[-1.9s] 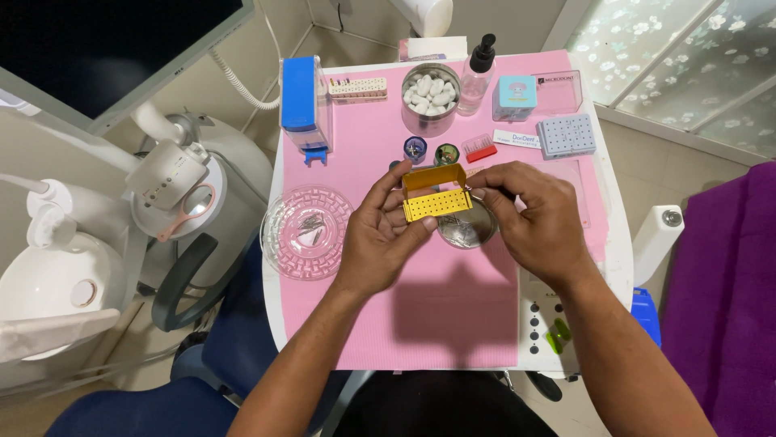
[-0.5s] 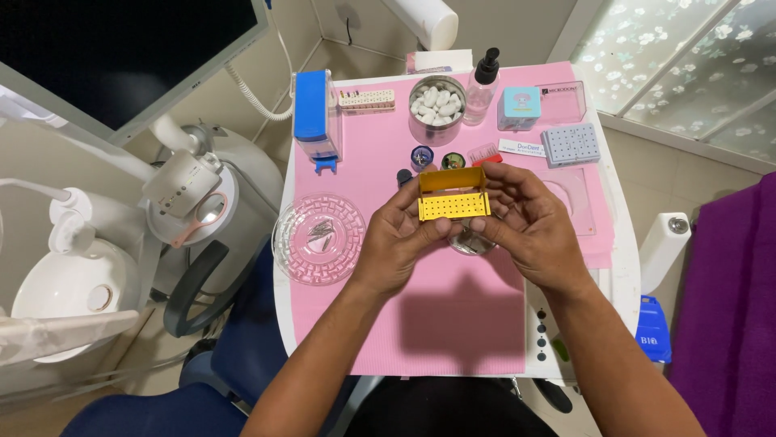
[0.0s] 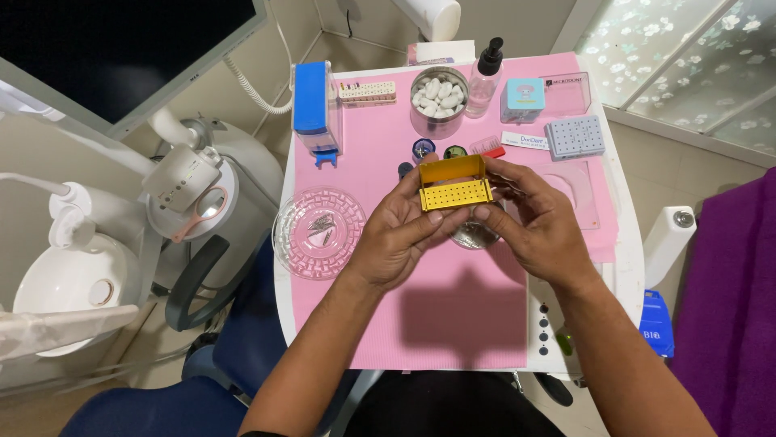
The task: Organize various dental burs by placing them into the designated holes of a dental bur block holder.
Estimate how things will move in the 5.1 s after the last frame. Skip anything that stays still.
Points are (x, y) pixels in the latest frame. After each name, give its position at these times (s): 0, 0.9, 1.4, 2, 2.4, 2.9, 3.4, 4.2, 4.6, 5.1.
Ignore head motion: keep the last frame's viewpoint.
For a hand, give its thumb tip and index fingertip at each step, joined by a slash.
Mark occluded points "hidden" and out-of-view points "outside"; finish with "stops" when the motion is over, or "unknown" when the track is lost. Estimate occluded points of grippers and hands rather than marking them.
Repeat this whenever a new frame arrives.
yellow bur block holder with hinged lid: (455, 185) (426, 183) (428, 182) (431, 184) (432, 185) (433, 185) (433, 185) (441, 191) stops
small metal dental bur: hidden hidden (490, 179) (496, 176) (501, 176) (511, 176) (505, 177) (465, 186) (462, 189) (459, 191)
left hand: (441, 215)/(438, 156) (419, 213)/(410, 160) (421, 213)/(412, 159) (424, 212)/(418, 160) (425, 212)/(418, 160) (425, 211)/(423, 163) (422, 210)/(427, 165) (433, 217)/(432, 165) stops
right hand: (480, 212)/(484, 162) (475, 231)/(471, 221) (500, 185)/(494, 185) (504, 176)/(495, 175) (511, 181)/(512, 174) (518, 177)/(509, 172) (520, 176)/(516, 170) (478, 188)/(473, 178) (478, 192)/(468, 180) (476, 196)/(466, 184)

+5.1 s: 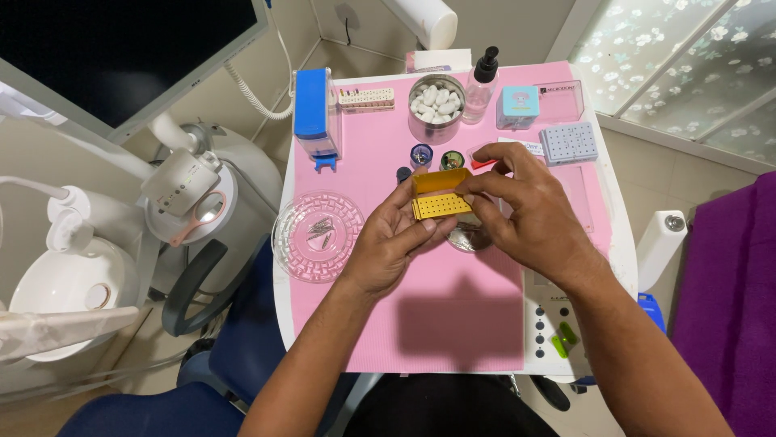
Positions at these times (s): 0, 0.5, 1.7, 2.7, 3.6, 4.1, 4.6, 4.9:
yellow bur block holder with hinged lid: (441, 197) (438, 192) (428, 187) (435, 188) stops
small metal dental bur: hidden hidden hidden (498, 186) (502, 182) (477, 194) (480, 187) (473, 187)
left hand: (436, 222)/(430, 168) (426, 218)/(429, 171) (418, 215)/(414, 167) (425, 213)/(423, 167) stops
right hand: (475, 199)/(466, 187) (486, 202)/(486, 175) (475, 228)/(477, 228) (510, 188)/(509, 178) (511, 185)/(510, 172) (488, 197)/(492, 188) (490, 195)/(484, 183) (487, 188)/(480, 179)

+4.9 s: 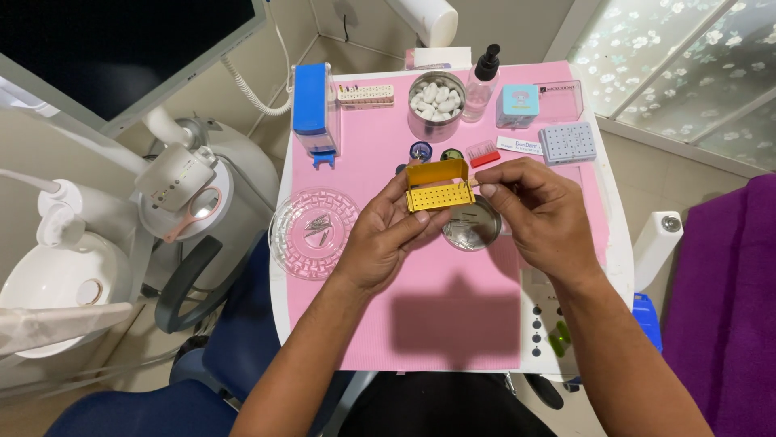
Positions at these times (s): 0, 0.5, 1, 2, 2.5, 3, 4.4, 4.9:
left hand: (427, 214)/(426, 163) (430, 215)/(425, 161) (431, 215)/(426, 161) (427, 215)/(425, 163) (419, 214)/(416, 162) (416, 213)/(413, 164) stops
right hand: (488, 188)/(481, 178) (478, 195)/(473, 186) (480, 200)/(469, 181) (494, 196)/(474, 179) (504, 189)/(490, 174) (486, 222)/(485, 218) (484, 216)/(485, 213) (494, 232)/(463, 216)

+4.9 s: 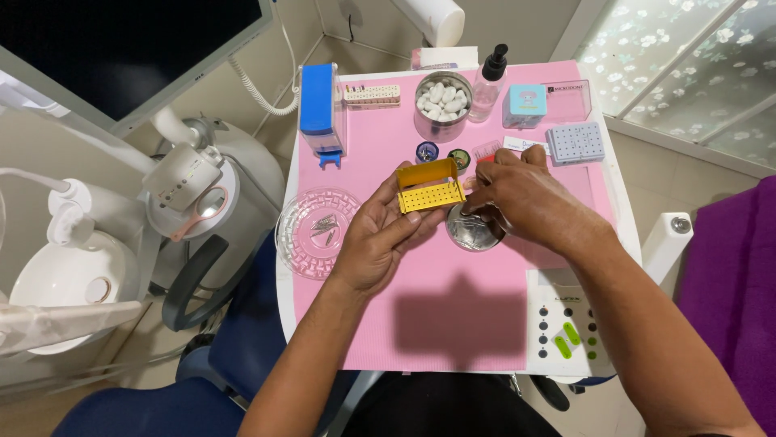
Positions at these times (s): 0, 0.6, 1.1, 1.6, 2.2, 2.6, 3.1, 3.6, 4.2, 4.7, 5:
yellow bur block holder with hinged lid: (430, 188) (431, 188) (431, 187) (439, 184) (440, 187) (441, 188) (442, 197) (446, 211) (444, 193) (451, 195) (440, 189)
small metal dental bur: hidden hidden hidden (476, 182) (456, 180) (456, 181) hidden hidden hidden hidden hidden
left hand: (420, 216)/(414, 163) (419, 216)/(413, 165) (420, 215)/(416, 164) (427, 210)/(425, 163) (431, 212)/(426, 161) (432, 212)/(427, 162) (433, 223)/(434, 172) (438, 237)/(437, 188) (425, 222)/(427, 173) (435, 220)/(438, 171) (427, 217)/(429, 170)
right hand: (499, 232)/(468, 216) (495, 216)/(472, 217) (496, 217)/(486, 213) (487, 192)/(484, 177) (470, 192)/(455, 169) (469, 196)/(454, 172) (463, 203)/(467, 194) (468, 215)/(468, 205) (480, 222)/(485, 180) (479, 218)/(481, 189) (499, 205)/(495, 182)

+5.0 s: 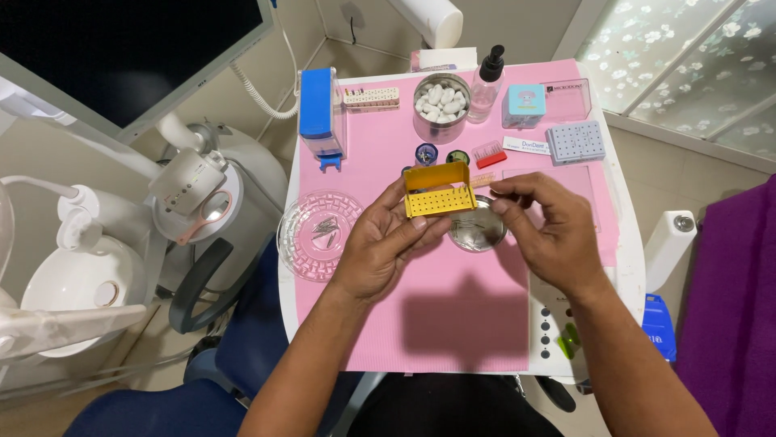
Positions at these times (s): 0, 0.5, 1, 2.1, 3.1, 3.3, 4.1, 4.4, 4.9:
small metal dental bur: hidden hidden hidden hidden hidden (491, 196) (463, 192) stops
right hand: (496, 207)/(492, 185) (487, 222)/(484, 214) (483, 237)/(490, 229) (492, 236)/(463, 230) (494, 220)/(491, 220) (498, 199)/(497, 190) (474, 192)/(474, 189) (471, 199)/(473, 191) (484, 202)/(473, 182)

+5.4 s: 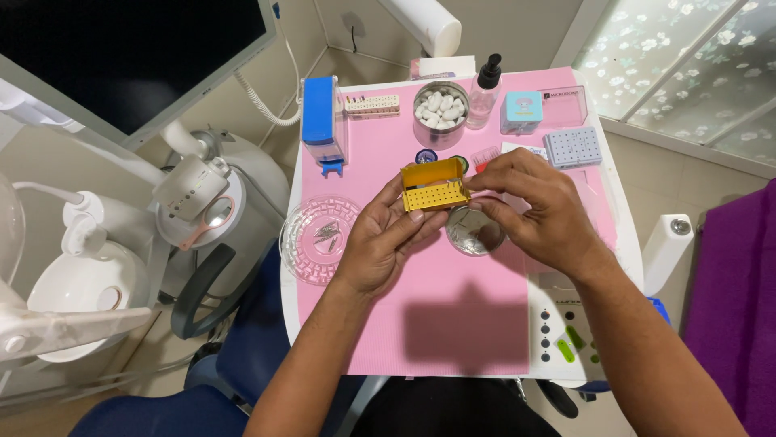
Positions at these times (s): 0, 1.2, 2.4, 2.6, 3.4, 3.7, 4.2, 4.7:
right hand: (480, 203)/(472, 183) (478, 214)/(457, 173) (477, 214)/(456, 183) (476, 216)/(453, 184) (494, 210)/(489, 204) (479, 226)/(469, 219) (476, 232)/(462, 223) (482, 233)/(467, 226)

